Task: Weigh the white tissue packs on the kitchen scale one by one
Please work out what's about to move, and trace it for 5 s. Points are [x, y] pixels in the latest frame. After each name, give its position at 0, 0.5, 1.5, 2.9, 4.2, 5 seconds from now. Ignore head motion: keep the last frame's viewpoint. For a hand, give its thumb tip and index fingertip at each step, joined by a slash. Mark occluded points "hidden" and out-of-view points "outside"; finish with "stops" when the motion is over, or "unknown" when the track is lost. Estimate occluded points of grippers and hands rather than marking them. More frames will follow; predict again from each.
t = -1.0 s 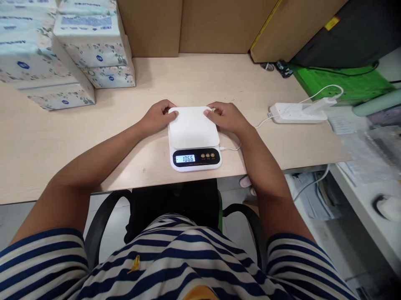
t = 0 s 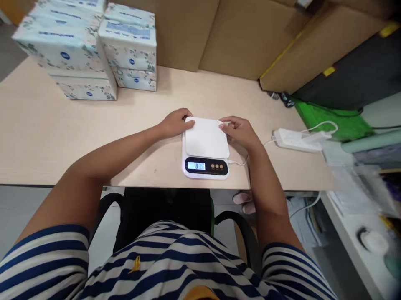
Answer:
white floral tissue pack: [128, 46] [128, 46] [131, 40] [216, 127] [216, 127] [225, 90]
right hand: [218, 127]/[217, 124] [153, 78]/[139, 46] [145, 71]/[136, 17] [257, 115]/[257, 92] [264, 119]/[242, 101] [228, 106]/[223, 77]

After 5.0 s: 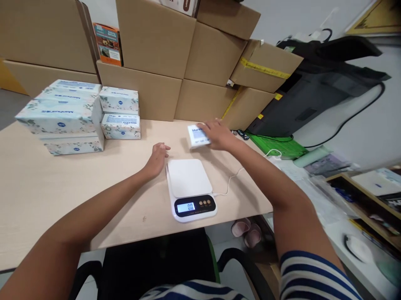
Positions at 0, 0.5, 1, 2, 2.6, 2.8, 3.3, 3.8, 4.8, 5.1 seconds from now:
white floral tissue pack: [199, 136] [200, 128] [203, 126] stops
white floral tissue pack: [122, 126] [122, 126] [122, 126] [122, 126] [122, 126] [122, 126] [116, 134] [126, 139] [192, 161] [198, 163]
left hand: [162, 142]/[168, 148] [169, 149]/[171, 155] [171, 152]/[172, 157] [171, 153]/[174, 159] [171, 153]/[173, 160] [173, 155]/[174, 160] [175, 157]/[176, 162] [177, 164]/[177, 164] [172, 154]/[169, 142] [174, 158]/[170, 138]
right hand: [204, 146]/[196, 127] [205, 134]/[201, 123] [202, 138]/[203, 121] [200, 135]/[204, 120] [199, 130]/[201, 118] [178, 115]/[176, 105] [121, 146]/[121, 133] [133, 152]/[125, 129] [211, 160]/[191, 144] [228, 139]/[205, 132]

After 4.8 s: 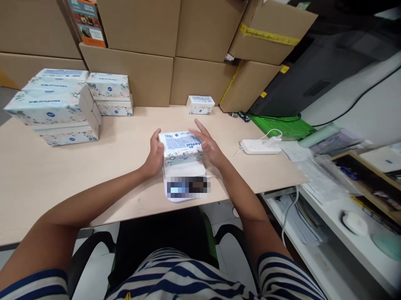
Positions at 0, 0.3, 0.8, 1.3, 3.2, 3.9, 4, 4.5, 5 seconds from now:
white floral tissue pack: [182, 146] [188, 147] [188, 147] [188, 147] [198, 119] [204, 98] [201, 98] [204, 94] [204, 94]
left hand: [162, 140]/[161, 129] [164, 145]/[162, 125] [158, 141]/[166, 128] [156, 138]/[169, 129] [161, 138]/[166, 135] [164, 139]/[169, 137] [164, 139]/[168, 137] [165, 141]/[168, 139] [157, 139]/[161, 138]
right hand: [199, 144]/[183, 130] [218, 122]/[199, 117] [207, 125]/[196, 122] [225, 127]/[196, 121] [205, 134]/[200, 103] [209, 104]/[207, 95] [209, 100]/[207, 91] [215, 133]/[223, 114] [230, 130]/[247, 114]

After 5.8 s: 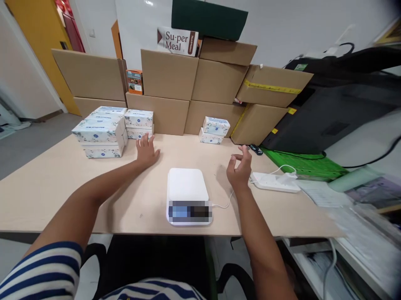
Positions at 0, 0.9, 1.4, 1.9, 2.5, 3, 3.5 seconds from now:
white floral tissue pack: [139, 118] [142, 118] [143, 118] [145, 119] [141, 120] [144, 135] [143, 136]
right hand: [231, 158]/[240, 145] [221, 157]/[221, 147] [221, 159]/[221, 149] [220, 160]/[219, 150] [220, 160]/[218, 151] [220, 160]/[219, 151] [223, 157]/[221, 149]

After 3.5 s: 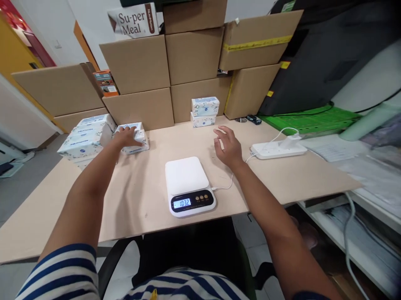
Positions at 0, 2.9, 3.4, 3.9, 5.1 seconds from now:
white floral tissue pack: [133, 139] hidden [143, 153] hidden [190, 163]

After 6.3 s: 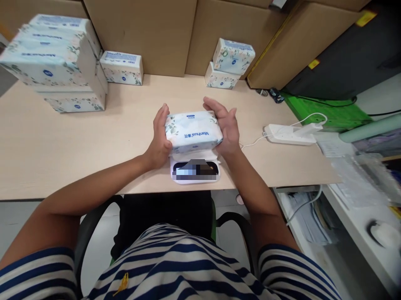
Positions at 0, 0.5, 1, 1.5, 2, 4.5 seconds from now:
white floral tissue pack: [194, 132] [181, 139] [198, 123] [228, 99] [219, 87] [209, 93]
white floral tissue pack: [122, 67] [122, 67] [122, 67] [122, 67] [122, 67] [117, 86]
left hand: [170, 143]/[169, 99] [177, 156]/[166, 140] unknown
right hand: [210, 116]/[205, 88] [178, 163]/[173, 133] [195, 133]/[190, 119] [234, 108]/[224, 96] [220, 93]/[213, 85] [126, 101]/[123, 80]

